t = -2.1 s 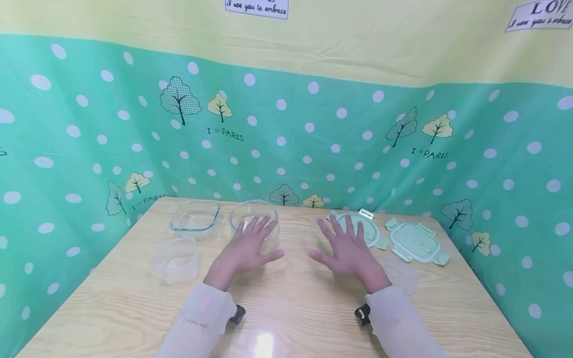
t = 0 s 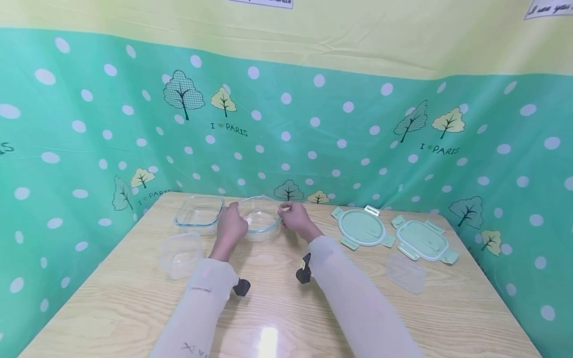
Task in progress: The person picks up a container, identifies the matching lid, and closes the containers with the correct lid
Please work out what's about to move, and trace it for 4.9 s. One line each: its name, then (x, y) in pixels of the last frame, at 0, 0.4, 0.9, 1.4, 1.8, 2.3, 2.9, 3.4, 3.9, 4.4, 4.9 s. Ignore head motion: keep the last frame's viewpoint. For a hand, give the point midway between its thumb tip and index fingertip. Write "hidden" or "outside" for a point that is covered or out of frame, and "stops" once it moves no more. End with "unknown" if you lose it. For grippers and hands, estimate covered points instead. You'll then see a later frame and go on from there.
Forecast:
round clear glass container: (259, 217) (262, 219) (268, 216) (283, 218) (299, 224) (310, 233) (314, 249) stops
left hand: (232, 212) (233, 216) (240, 208) (254, 208) (270, 216) (283, 225) (285, 237) (286, 239) stops
right hand: (275, 208) (278, 211) (285, 205) (301, 206) (316, 213) (330, 222) (334, 236) (334, 239) (334, 241) (343, 236) (371, 224)

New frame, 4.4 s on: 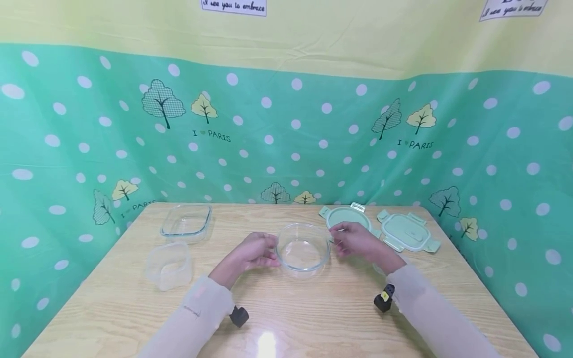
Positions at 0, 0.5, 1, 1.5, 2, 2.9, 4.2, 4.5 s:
round mint green lid with clips: (348, 221) (348, 221) (348, 221) (348, 221) (347, 222) (347, 219) (349, 210) (346, 206)
right hand: (329, 234) (356, 220) (372, 220) (373, 225) (371, 233) (374, 220) (375, 209) (372, 204)

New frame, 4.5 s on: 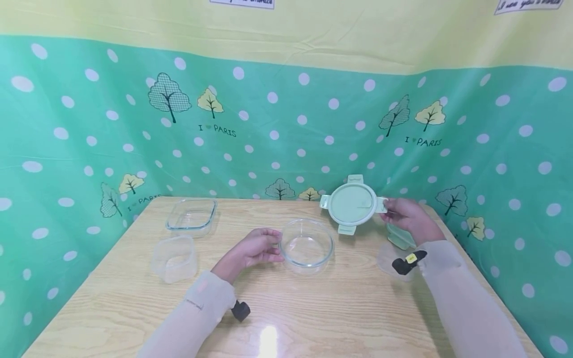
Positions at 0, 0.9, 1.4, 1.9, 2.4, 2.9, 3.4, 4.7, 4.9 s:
round mint green lid with clips: (352, 204) (325, 196) (307, 200) (300, 205) (303, 203) (302, 198) (303, 196) (301, 200) (302, 203)
left hand: (278, 239) (276, 221) (270, 198) (270, 196) (269, 196) (267, 192) (265, 196) (264, 201) (265, 204)
right hand: (378, 202) (354, 194) (335, 198) (328, 201) (331, 198) (334, 198) (335, 201) (334, 204) (334, 207)

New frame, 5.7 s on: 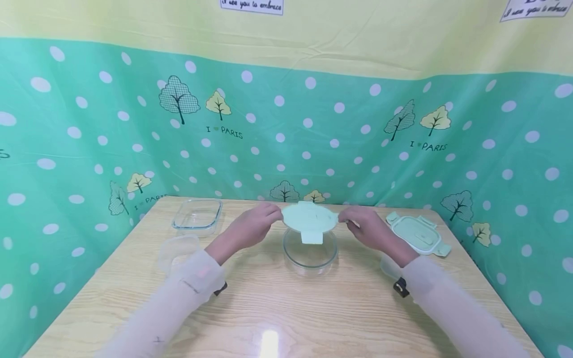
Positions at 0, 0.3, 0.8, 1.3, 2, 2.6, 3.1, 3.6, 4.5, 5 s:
round mint green lid with clips: (310, 218) (310, 228) (310, 238) (311, 242) (310, 242) (310, 242) (310, 242) (310, 242) (311, 238) (312, 236)
left hand: (271, 221) (271, 233) (270, 242) (271, 248) (272, 250) (279, 251) (282, 252) (282, 252) (287, 254) (293, 256)
right hand: (341, 222) (343, 233) (343, 244) (345, 249) (344, 250) (339, 248) (336, 246) (334, 246) (335, 235) (335, 230)

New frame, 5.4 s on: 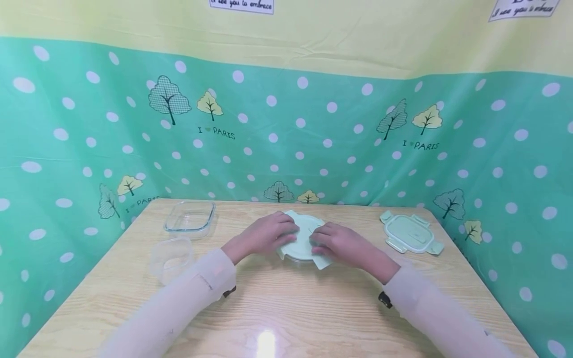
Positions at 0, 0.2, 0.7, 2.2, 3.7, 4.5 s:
left hand: (294, 236) (297, 230) (298, 231) (283, 237) (269, 239) (271, 240)
right hand: (309, 247) (302, 253) (302, 255) (319, 244) (326, 241) (326, 240)

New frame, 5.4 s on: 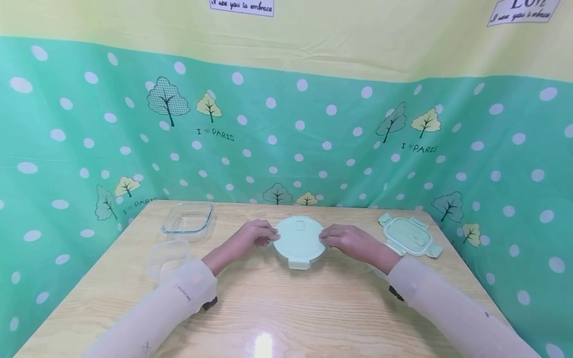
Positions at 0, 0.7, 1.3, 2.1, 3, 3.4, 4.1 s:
left hand: (271, 242) (271, 244) (272, 245) (272, 246) (282, 259) (282, 256) (293, 251)
right hand: (324, 245) (324, 244) (325, 244) (320, 252) (309, 261) (310, 260) (320, 256)

